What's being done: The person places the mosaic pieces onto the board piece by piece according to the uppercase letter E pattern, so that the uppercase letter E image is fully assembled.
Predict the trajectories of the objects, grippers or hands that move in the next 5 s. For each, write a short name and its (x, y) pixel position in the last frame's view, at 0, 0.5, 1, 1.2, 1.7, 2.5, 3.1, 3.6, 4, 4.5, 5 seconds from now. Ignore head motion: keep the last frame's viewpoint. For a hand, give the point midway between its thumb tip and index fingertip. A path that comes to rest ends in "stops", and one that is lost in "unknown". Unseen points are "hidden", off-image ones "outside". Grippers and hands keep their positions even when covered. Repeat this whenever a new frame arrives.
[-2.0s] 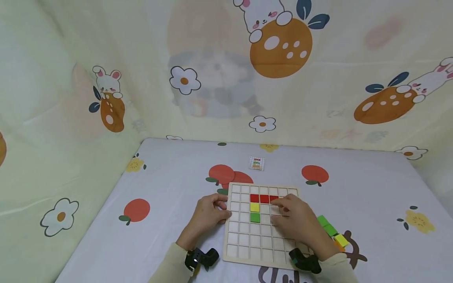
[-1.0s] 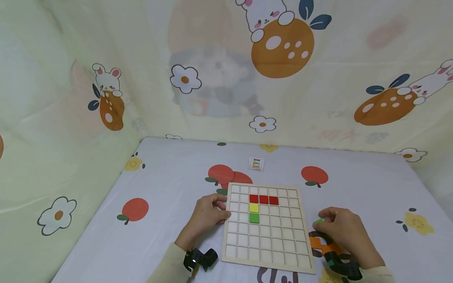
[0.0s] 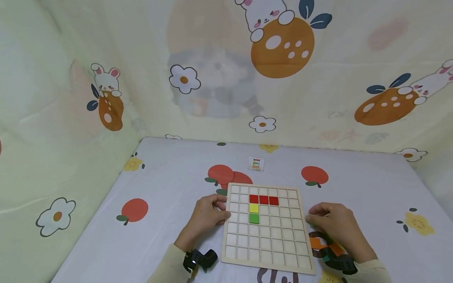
green square tile: (311, 217) (312, 217) (296, 216) (284, 218) (269, 219) (266, 219) stops
right hand: (311, 213) (315, 215) (300, 217) (288, 218) (274, 220) (271, 219) (270, 219) (269, 219) (269, 218) (304, 215) (332, 228)

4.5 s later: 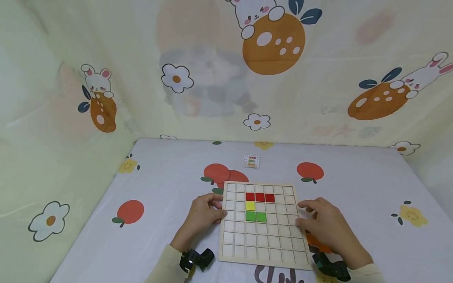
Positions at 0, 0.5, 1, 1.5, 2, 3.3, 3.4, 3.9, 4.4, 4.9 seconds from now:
green square tile: (327, 229) (327, 229) (321, 226) (314, 215) (313, 216) (274, 217) stops
right hand: (300, 211) (328, 223) (322, 221) (313, 214) (315, 215) (279, 217) (279, 217) (278, 218) (279, 215) (307, 223)

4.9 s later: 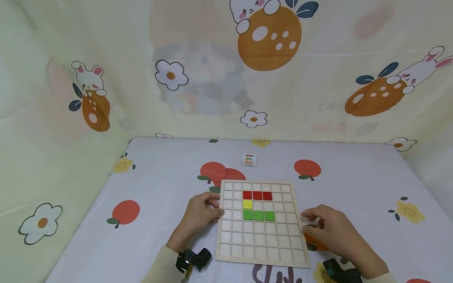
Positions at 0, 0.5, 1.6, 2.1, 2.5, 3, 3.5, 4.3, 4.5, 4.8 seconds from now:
yellow square tile: hidden hidden (333, 231) (337, 233) (318, 227) (274, 229) (255, 225) (248, 225) stops
right hand: (305, 220) (311, 232) (330, 225) (336, 232) (319, 225) (279, 226) (262, 223) (257, 225) stops

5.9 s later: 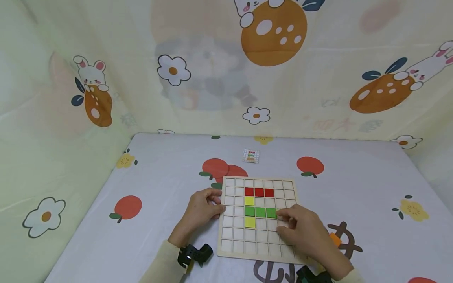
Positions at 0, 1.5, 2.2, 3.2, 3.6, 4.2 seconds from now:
orange square tile: hidden (301, 226) (289, 225) (250, 233) stops
right hand: (283, 219) (306, 222) (293, 225) (254, 233) stops

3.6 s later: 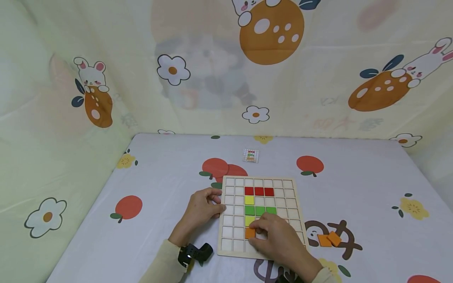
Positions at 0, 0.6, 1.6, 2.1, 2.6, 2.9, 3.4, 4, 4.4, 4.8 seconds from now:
orange square tile: (334, 239) (334, 239) (335, 238) (330, 236) (289, 231) (274, 232) (265, 232) stops
right hand: (255, 233) (255, 232) (332, 234) (325, 232) (290, 229) (276, 230) (268, 231) stops

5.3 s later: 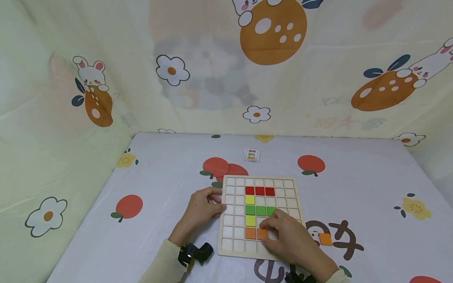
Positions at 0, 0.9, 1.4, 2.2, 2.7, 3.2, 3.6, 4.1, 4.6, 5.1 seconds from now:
orange square tile: (325, 239) (325, 239) (326, 240) (299, 237) (295, 236) (299, 236) (291, 233) (278, 234) stops
right hand: (266, 233) (323, 234) (326, 237) (305, 233) (300, 230) (302, 235) (294, 232) (281, 232) stops

